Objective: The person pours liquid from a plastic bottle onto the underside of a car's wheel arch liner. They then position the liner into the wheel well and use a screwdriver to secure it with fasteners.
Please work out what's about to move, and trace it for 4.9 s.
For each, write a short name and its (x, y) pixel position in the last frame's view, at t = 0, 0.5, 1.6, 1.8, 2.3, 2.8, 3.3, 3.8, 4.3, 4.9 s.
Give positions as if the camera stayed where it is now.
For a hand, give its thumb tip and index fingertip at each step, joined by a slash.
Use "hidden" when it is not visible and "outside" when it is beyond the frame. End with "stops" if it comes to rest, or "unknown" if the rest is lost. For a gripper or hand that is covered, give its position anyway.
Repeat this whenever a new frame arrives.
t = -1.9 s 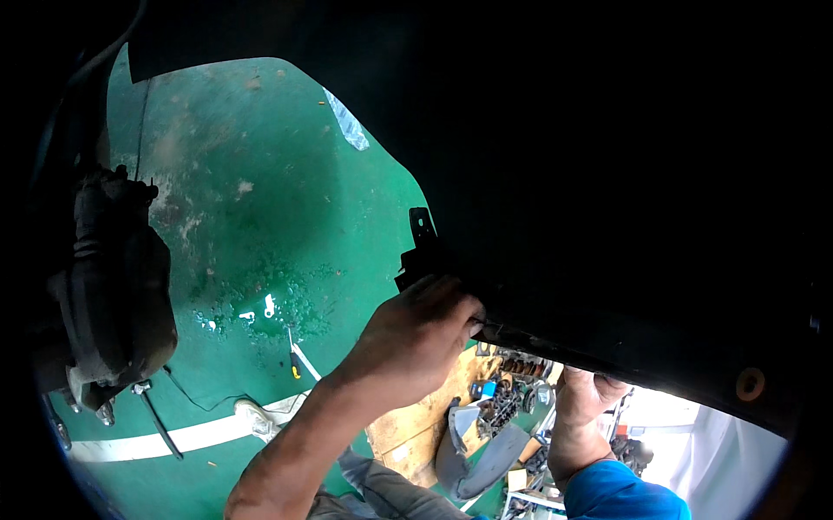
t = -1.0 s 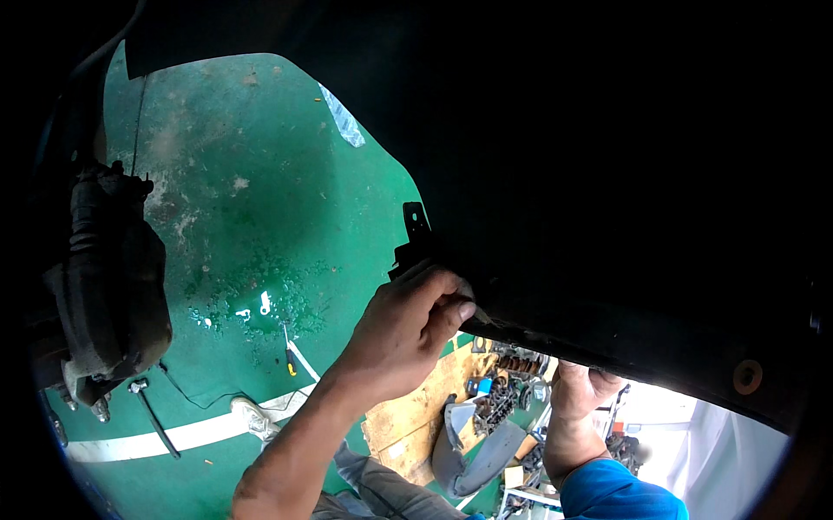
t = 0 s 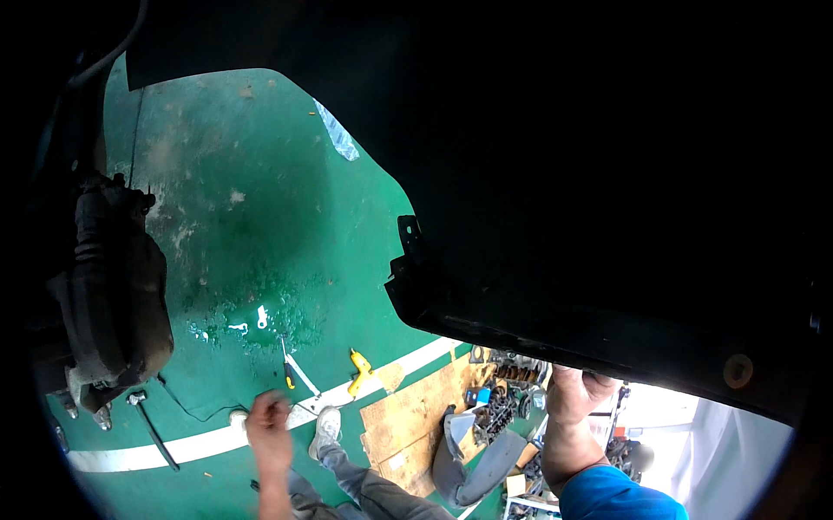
left hand: (281, 407)/(279, 397) (431, 358)/(431, 325) (510, 359)/(522, 337) (507, 365)/(505, 337) (508, 357)/(512, 297) (496, 361)/(506, 315) (332, 462)/(321, 453) (271, 402)/(270, 391) (230, 357)/(228, 348) (216, 355)/(214, 344)
right hand: (546, 366)/(575, 343) (550, 359)/(572, 336) (560, 354)/(582, 331) (559, 354)/(581, 331) (553, 350)/(580, 325) (565, 341)/(581, 315) (562, 346)/(555, 336) (324, 382)/(327, 376) (282, 382)/(282, 362) (312, 377)/(300, 362)

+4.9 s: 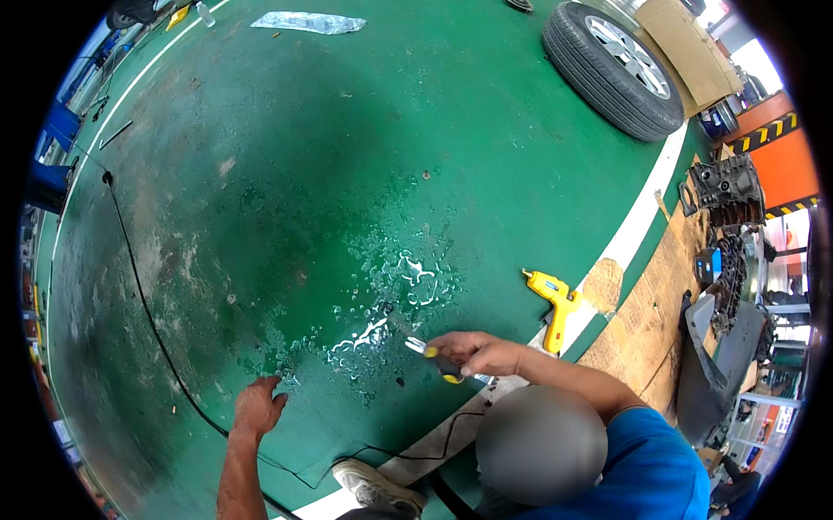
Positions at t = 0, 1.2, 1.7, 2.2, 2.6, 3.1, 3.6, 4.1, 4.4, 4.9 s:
black and yellow screwdriver: (431, 352) (395, 228) (356, 326) (348, 390) (334, 384) (267, 455) (279, 422) (287, 423) (296, 396) (144, 332)
screw with brass washer: hidden hidden (343, 349) (343, 368) (263, 368) (167, 357) (173, 362) (181, 365) (184, 370) (99, 72)
left hand: (284, 398)/(277, 380) (303, 388)/(293, 366) (344, 361)/(340, 347) (334, 381)/(332, 367) (242, 355)/(244, 347) (151, 361)/(157, 351) (157, 363)/(167, 355) (167, 364)/(175, 359) (174, 379)/(181, 361) (195, 429)/(156, 341)
right hand: (457, 372)/(428, 347) (396, 255)/(389, 248) (363, 353)/(356, 340) (353, 373)/(355, 359) (346, 360)/(343, 325) (364, 425)/(325, 384) (363, 403)/(331, 364) (367, 405)/(335, 369) (353, 394)/(324, 356) (195, 413)/(164, 327)

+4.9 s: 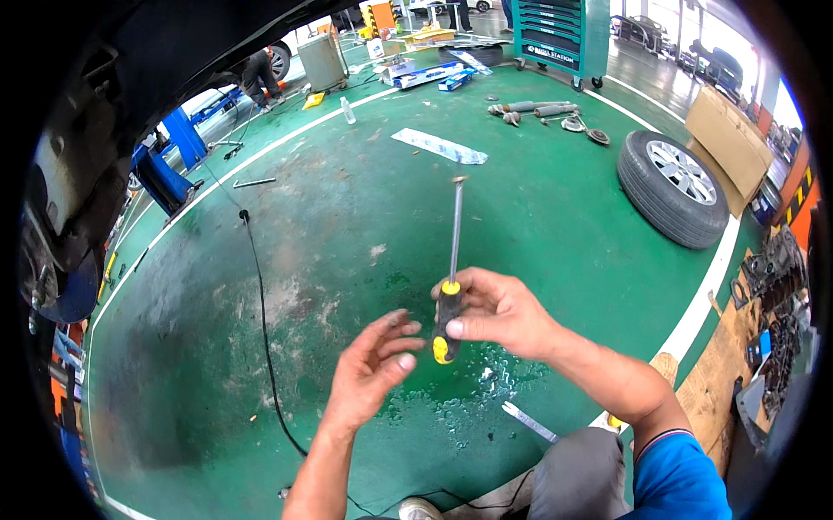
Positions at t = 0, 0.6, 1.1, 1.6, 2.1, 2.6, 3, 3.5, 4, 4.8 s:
black and yellow screwdriver: (452, 283) (360, 244) (236, 173) (178, 12) outside hidden hidden hidden hidden hidden
screw with brass washer: (459, 179) (381, 140) outside hidden hidden hidden hidden hidden hidden hidden
left hand: (415, 358)/(401, 310) (348, 311)/(344, 274) (152, 263)/(196, 236) (83, 119)/(128, 116) unknown
right hand: (453, 328)/(440, 294) (469, 158)/(466, 119) unknown

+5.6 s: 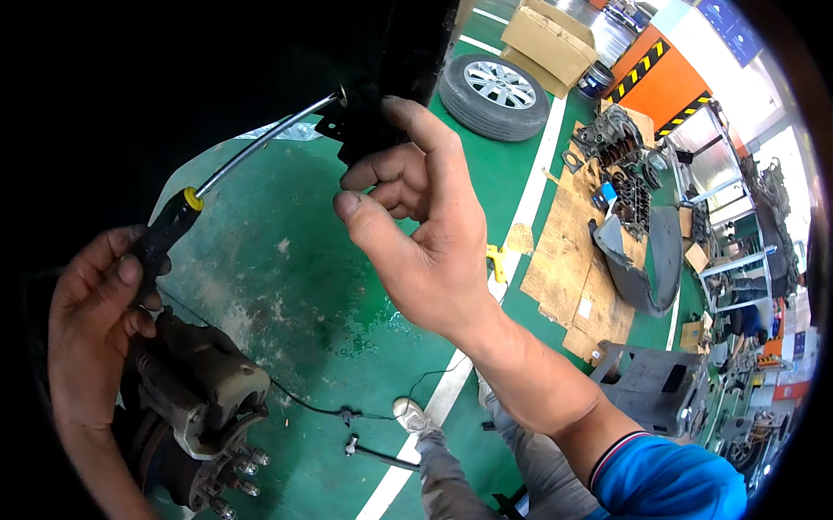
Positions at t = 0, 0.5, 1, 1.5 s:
black and yellow screwdriver: (202, 192) (202, 191) (196, 176) (204, 175)
screw with brass washer: (342, 95) (341, 96) (353, 93) (360, 91)
left hand: (131, 252)/(140, 240) (121, 234)/(139, 228) (91, 225)/(126, 246) (103, 224)/(124, 225)

